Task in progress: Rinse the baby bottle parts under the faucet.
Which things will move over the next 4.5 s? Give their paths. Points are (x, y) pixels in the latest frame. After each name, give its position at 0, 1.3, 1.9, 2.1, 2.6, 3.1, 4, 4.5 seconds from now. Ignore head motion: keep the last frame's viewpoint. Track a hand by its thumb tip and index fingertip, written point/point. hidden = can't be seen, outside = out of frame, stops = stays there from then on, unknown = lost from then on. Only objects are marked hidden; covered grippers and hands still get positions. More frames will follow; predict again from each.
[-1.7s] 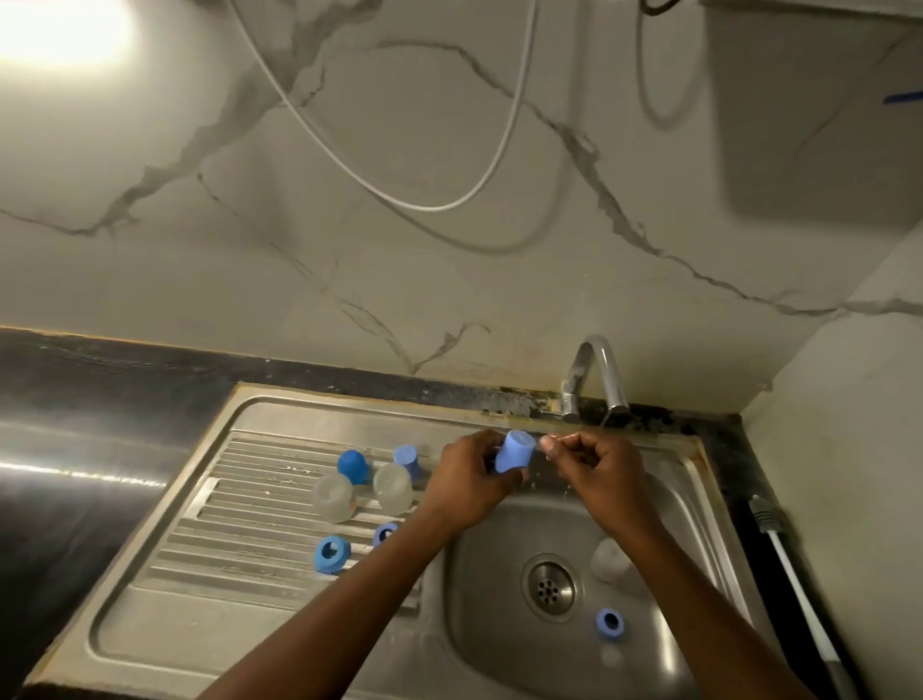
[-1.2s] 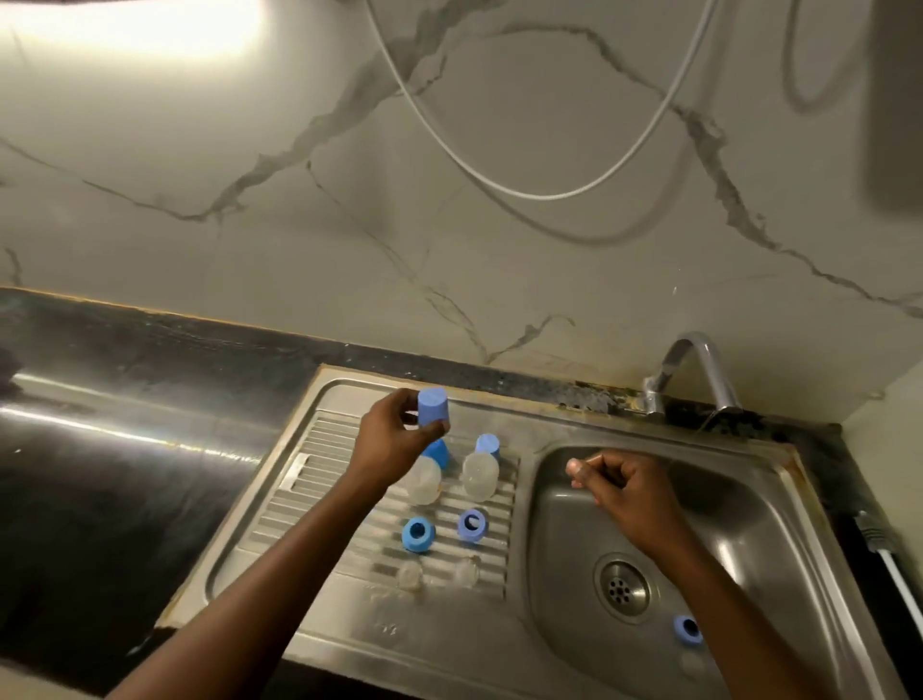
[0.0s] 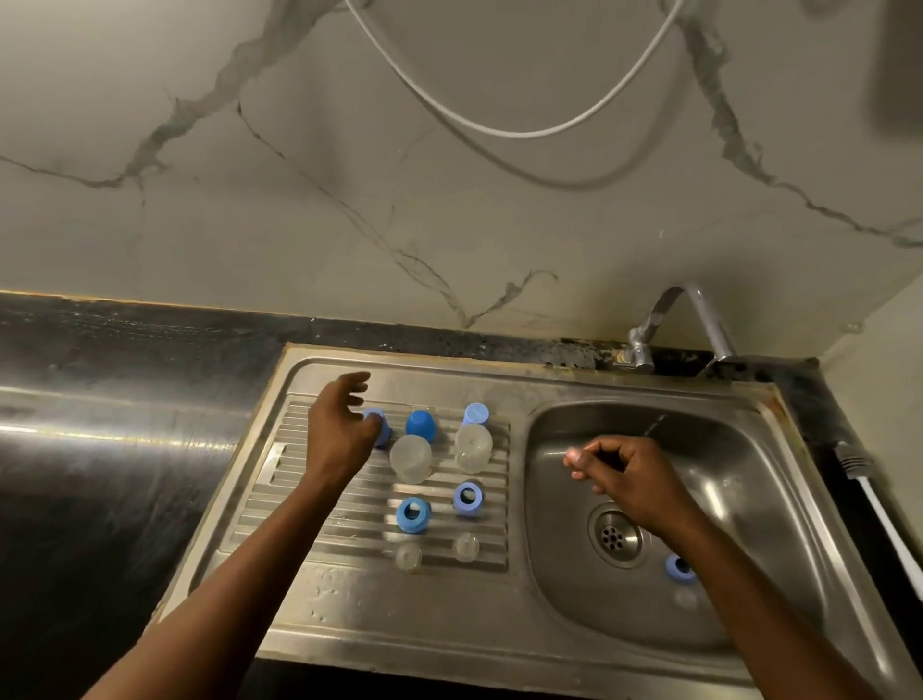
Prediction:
clear baby bottle: hidden (694, 484) (713, 398) (720, 378) (732, 385) (726, 384) (763, 387) (766, 390)
left hand: (379, 414)/(364, 378) (624, 455)/(620, 435) (696, 411)/(675, 379) (704, 389)/(682, 364) (735, 381)/(693, 357) (695, 381)/(679, 363) (695, 367)/(701, 379) (726, 370)/(713, 376)
right hand: (570, 453)/(572, 469) (678, 499)/(667, 466) (694, 374)/(679, 371) (695, 366)/(697, 360) (708, 360)/(695, 358) (710, 367)/(692, 368) (757, 393)/(745, 370) (761, 381)/(733, 386)

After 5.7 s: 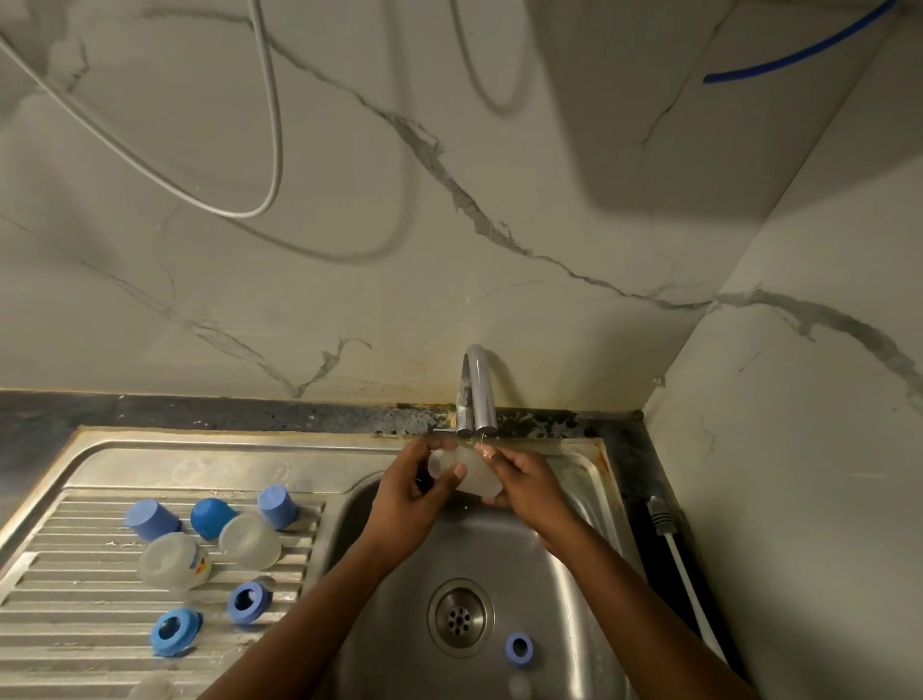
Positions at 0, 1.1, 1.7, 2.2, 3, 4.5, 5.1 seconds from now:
clear baby bottle: (467, 471) (496, 458) (496, 463) (478, 476) (452, 492) (50, 546) (97, 568)
left hand: (460, 464)/(454, 445) (492, 462)/(505, 446) (452, 492)/(483, 428) (442, 472)/(444, 429) (445, 541)/(431, 452) (59, 577)/(35, 534) (104, 596)/(82, 566)
right hand: (487, 444)/(474, 443) (484, 470)/(489, 424) (480, 487)/(487, 432) (459, 500)/(472, 451) (460, 477)/(459, 483) (278, 563)/(274, 582) (270, 601)/(266, 617)

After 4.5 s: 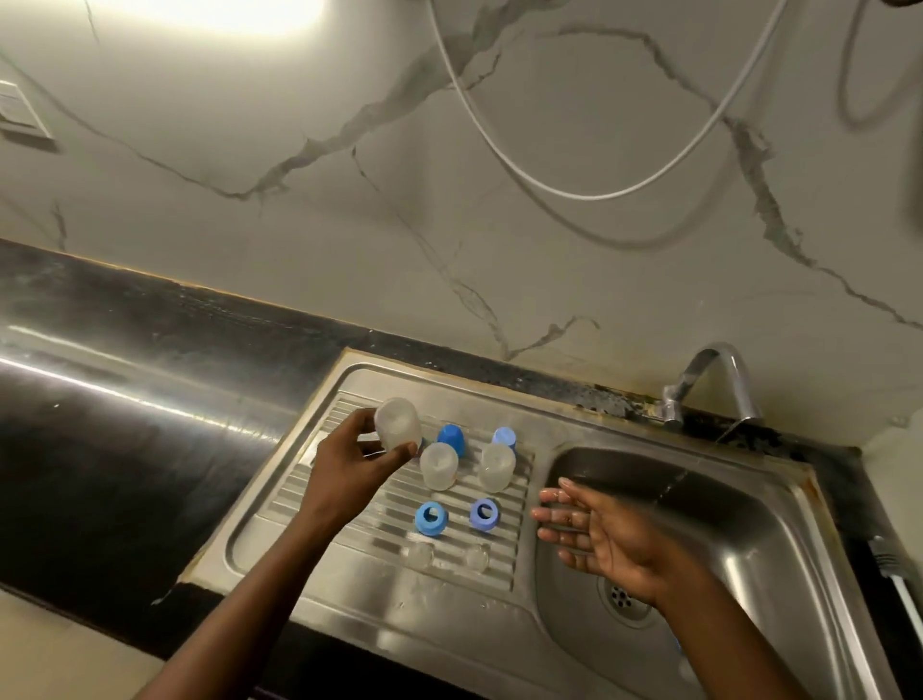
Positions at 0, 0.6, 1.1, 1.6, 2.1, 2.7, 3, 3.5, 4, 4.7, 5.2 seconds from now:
clear baby bottle: (398, 426) (390, 454) stops
periwinkle blue screw ring: (714, 633) (714, 633) (714, 633) (714, 633) (714, 633) (686, 610) (690, 472) (733, 444) (721, 431) (726, 429) (715, 432)
left hand: (415, 449)/(394, 414) (403, 475)/(382, 449) (410, 473)/(377, 424) (523, 454)/(510, 422) (646, 528)/(637, 508) (655, 540)/(649, 523) (671, 481)/(669, 478) (714, 440)/(734, 454) (695, 431)/(712, 440) (715, 461)/(728, 437) (711, 478)/(715, 455)
right hand: (561, 485)/(540, 500) (548, 514)/(529, 527) (553, 500)/(535, 511) (607, 491)/(582, 497) (687, 585)/(683, 580) (686, 618)/(692, 618) (685, 468)/(682, 463) (731, 429)/(720, 430) (704, 421)/(699, 428) (734, 415)/(709, 418) (715, 428)/(703, 423)

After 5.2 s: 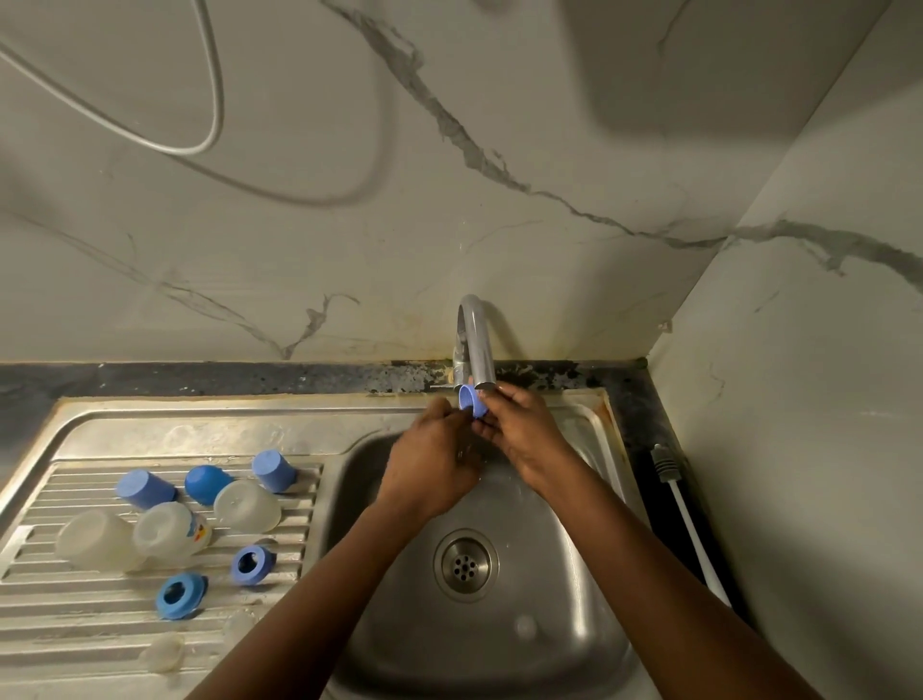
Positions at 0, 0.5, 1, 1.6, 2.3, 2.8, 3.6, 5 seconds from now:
periwinkle blue screw ring: (472, 400) (480, 408) (485, 403) (476, 404) (480, 416) (400, 462) (77, 636) (100, 621)
left hand: (475, 452)/(480, 423) (471, 422)/(496, 409) (458, 444)/(474, 395) (460, 393)/(484, 402) (464, 404)/(479, 412) (403, 463)/(391, 447) (91, 648)/(62, 637) (323, 582)/(307, 584)
right hand: (480, 391)/(473, 387) (489, 394)/(478, 390) (492, 377)/(471, 395) (480, 388)/(464, 391) (492, 397)/(478, 402) (443, 489)/(435, 486) (283, 613)/(266, 614) (424, 590)/(418, 581)

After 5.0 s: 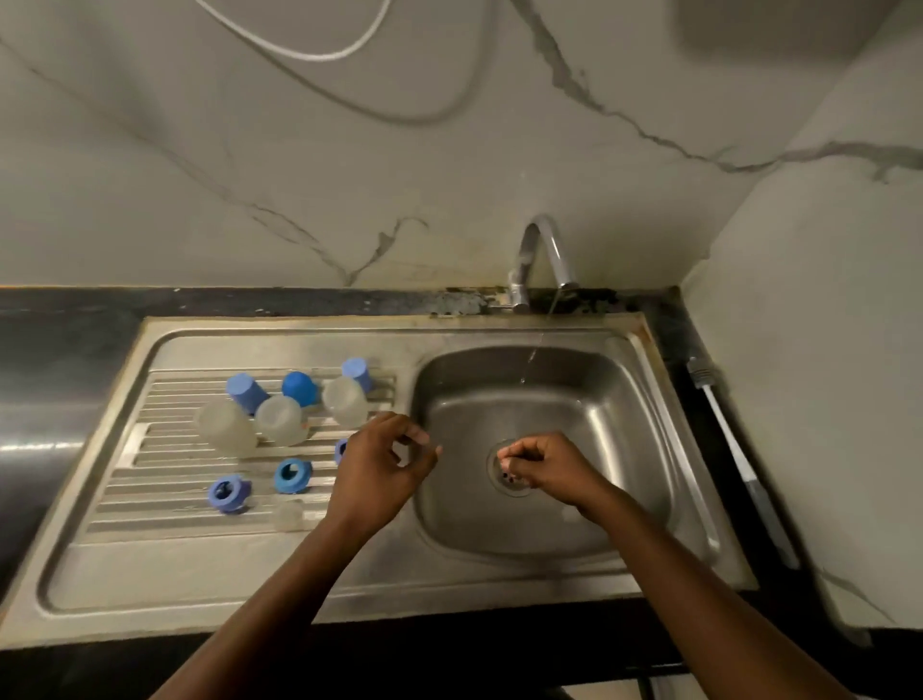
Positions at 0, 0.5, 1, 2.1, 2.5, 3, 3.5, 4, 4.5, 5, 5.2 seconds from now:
clear silicone nipple: hidden hidden hidden (546, 327) (545, 316) (549, 308) (556, 308) (555, 310) (558, 316) (532, 342) (504, 369)
left hand: (436, 449)/(426, 447) (503, 447)/(497, 445) (516, 428)/(514, 428) (541, 319)/(556, 324) (542, 294)/(552, 311) (547, 299)/(554, 307) (538, 302)/(555, 318) (547, 316)/(556, 321) (545, 322)/(552, 310) (533, 343)/(524, 335) (505, 367)/(496, 358)
right hand: (506, 466)/(499, 460) (583, 497)/(572, 487) (577, 499)/(571, 483) (550, 300)/(569, 323) (561, 309)/(553, 305) (557, 302)/(543, 308) (566, 295)/(561, 313) (556, 309)/(554, 313) (557, 319)/(543, 308) (544, 363)/(537, 357) (529, 383)/(521, 378)

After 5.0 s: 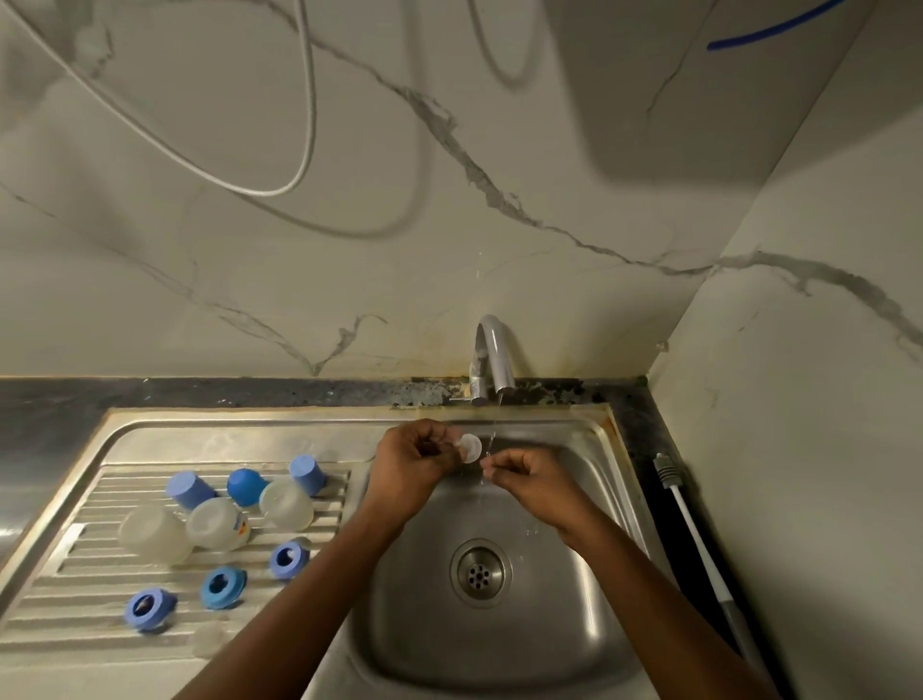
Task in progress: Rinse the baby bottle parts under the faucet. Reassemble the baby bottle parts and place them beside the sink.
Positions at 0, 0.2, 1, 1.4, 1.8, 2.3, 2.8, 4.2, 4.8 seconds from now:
clear silicone nipple: (467, 449) (435, 479) (176, 653) (112, 677) (106, 682) (121, 673) (137, 664) (137, 664) hidden
left hand: (469, 449)/(461, 440) (438, 476)/(429, 466) (176, 653)/(166, 650) (120, 671)/(111, 666) (120, 664)/(110, 648) (243, 540)/(239, 544) (436, 443)/(439, 440) (381, 459)/(390, 438) (150, 578)/(168, 547)
right hand: (487, 468)/(480, 460) (468, 491)/(461, 484) (322, 621)/(314, 617) (289, 660)/(281, 656) (278, 652)/(271, 648) (340, 573)/(328, 566) (475, 499)/(466, 498) (419, 469)/(409, 466) (254, 527)/(256, 467)

